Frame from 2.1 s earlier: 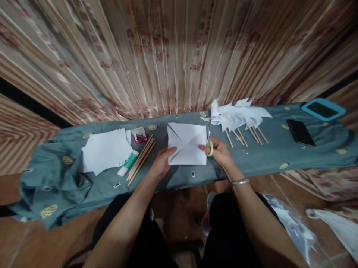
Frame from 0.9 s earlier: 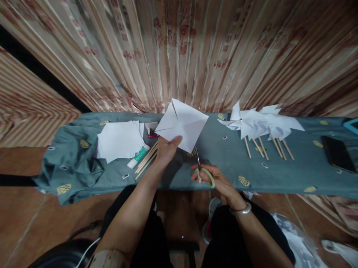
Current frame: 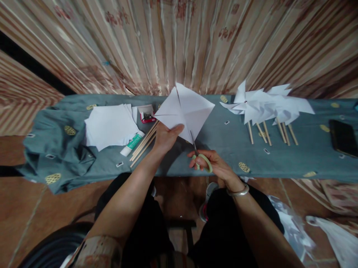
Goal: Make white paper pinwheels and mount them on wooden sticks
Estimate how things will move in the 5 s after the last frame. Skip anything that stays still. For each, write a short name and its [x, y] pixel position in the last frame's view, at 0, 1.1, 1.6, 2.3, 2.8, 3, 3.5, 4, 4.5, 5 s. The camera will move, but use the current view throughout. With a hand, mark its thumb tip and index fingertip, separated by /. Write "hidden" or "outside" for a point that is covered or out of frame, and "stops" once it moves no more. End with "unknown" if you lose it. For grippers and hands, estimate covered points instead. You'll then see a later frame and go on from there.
white paper square with diagonal slits: [184, 114] [184, 113] [183, 113] [186, 116] [185, 116] [188, 118] [188, 118] [189, 120] stops
left hand: [184, 125]/[178, 121] [184, 126]/[179, 123] [183, 125]/[178, 124] [184, 127]/[180, 125] [184, 128]/[180, 125] [186, 129]/[182, 125] [186, 130]/[183, 125] [188, 132]/[185, 129] [188, 133]/[186, 128] [188, 134]/[187, 132]

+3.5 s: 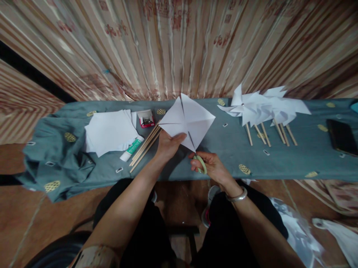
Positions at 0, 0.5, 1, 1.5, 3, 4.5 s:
white paper square with diagonal slits: [186, 122] [188, 124] [188, 124] [189, 126] [202, 146] [181, 120]
green-handled scissors: [196, 154] [196, 154] [197, 154] [198, 155] [228, 143] [198, 159]
left hand: [185, 134]/[182, 129] [187, 136]/[184, 132] [187, 136]/[185, 132] [187, 138]/[186, 135] unknown
right hand: [190, 161]/[189, 160] [189, 161]/[189, 161] [190, 159]/[190, 160] [189, 160]/[191, 162] [215, 147]/[217, 145] [197, 168]/[190, 168]

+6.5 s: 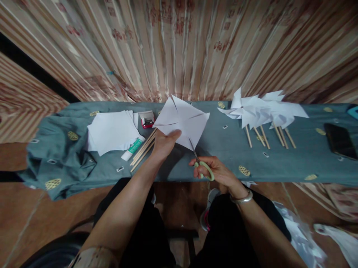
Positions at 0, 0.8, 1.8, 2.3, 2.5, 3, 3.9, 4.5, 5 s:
white paper square with diagonal slits: [182, 122] [184, 124] [186, 126] stops
left hand: [182, 131]/[173, 118] [184, 132]/[176, 120] [185, 134]/[181, 124] [186, 136]/[183, 128] [186, 135]/[183, 130] [187, 137]/[184, 132] [187, 138]/[184, 134] [187, 137]/[184, 131] [188, 138]/[185, 130]
right hand: [196, 169]/[191, 169] [196, 167]/[191, 167] [194, 166]/[192, 166] [193, 164]/[191, 164] [192, 165]/[191, 164] [192, 166]/[192, 162] [193, 164]/[194, 164] [192, 162]/[193, 162] [195, 170]/[192, 166]

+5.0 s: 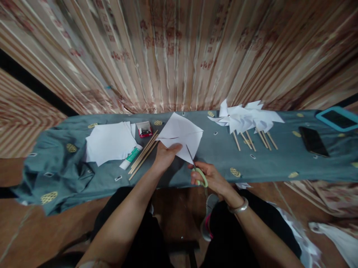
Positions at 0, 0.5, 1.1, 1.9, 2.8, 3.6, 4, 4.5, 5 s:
white paper square with diagonal slits: [181, 136] [184, 137] [178, 136] [182, 140] [183, 140] [180, 138] [170, 140] [183, 149] [182, 151]
green-handled scissors: [194, 165] [195, 170] [193, 175] [192, 175] [190, 174] [188, 175] [210, 160] [220, 148] [219, 146]
left hand: [183, 144]/[180, 137] [183, 147]/[179, 136] [180, 147]/[176, 136] [183, 152]/[179, 144] [183, 151]/[179, 145] [180, 149]/[176, 139] [171, 149]/[166, 136] [182, 156]/[178, 149] [177, 163]/[181, 152]
right hand: [190, 173]/[188, 170] [191, 177]/[189, 175] [190, 181]/[189, 177] [188, 179]/[190, 178] [185, 178]/[188, 177] [183, 182]/[185, 178] [210, 167]/[213, 156] [220, 154]/[222, 147] [217, 150]/[217, 148]

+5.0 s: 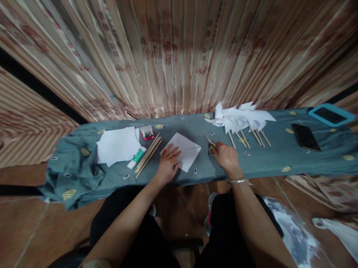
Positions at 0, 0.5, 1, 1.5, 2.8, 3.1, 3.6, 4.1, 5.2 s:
left hand: [177, 161]/[181, 152] [183, 165]/[184, 155] [183, 162]/[184, 154] [182, 161]/[183, 153] [163, 154]/[166, 148] [171, 158]/[177, 151] [183, 164]/[185, 156] [184, 164]/[185, 156] [188, 172]/[190, 171]
right hand: [213, 149]/[213, 147] [198, 148]/[197, 144] [187, 146]/[185, 143] [181, 143]/[176, 140] [178, 152]/[181, 143] [196, 146]/[193, 143] [195, 145]/[193, 142] [202, 145]/[197, 139] [157, 142]/[156, 145]

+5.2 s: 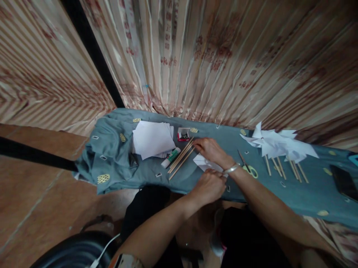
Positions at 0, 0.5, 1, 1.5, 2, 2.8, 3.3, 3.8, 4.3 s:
green and white glue stick: [171, 157] [171, 157] [172, 154] [222, 157] [235, 158] [238, 156] [236, 153] [228, 155] [225, 154]
small white glue cap: hidden hidden hidden hidden [221, 158] [198, 165] hidden hidden hidden
left hand: [226, 187]/[226, 186] [237, 200]/[240, 197] [227, 199]/[232, 199] [214, 155]/[213, 153] [229, 162]/[222, 156] [200, 167]/[202, 160] [218, 176]/[218, 169] stops
right hand: [196, 145]/[192, 148] [178, 152]/[173, 153] [178, 157]/[175, 155] [223, 165]/[220, 158] [236, 161]/[230, 157] [235, 156]/[232, 158] [231, 154]/[231, 156] [223, 157]/[223, 157] [219, 157]/[221, 157]

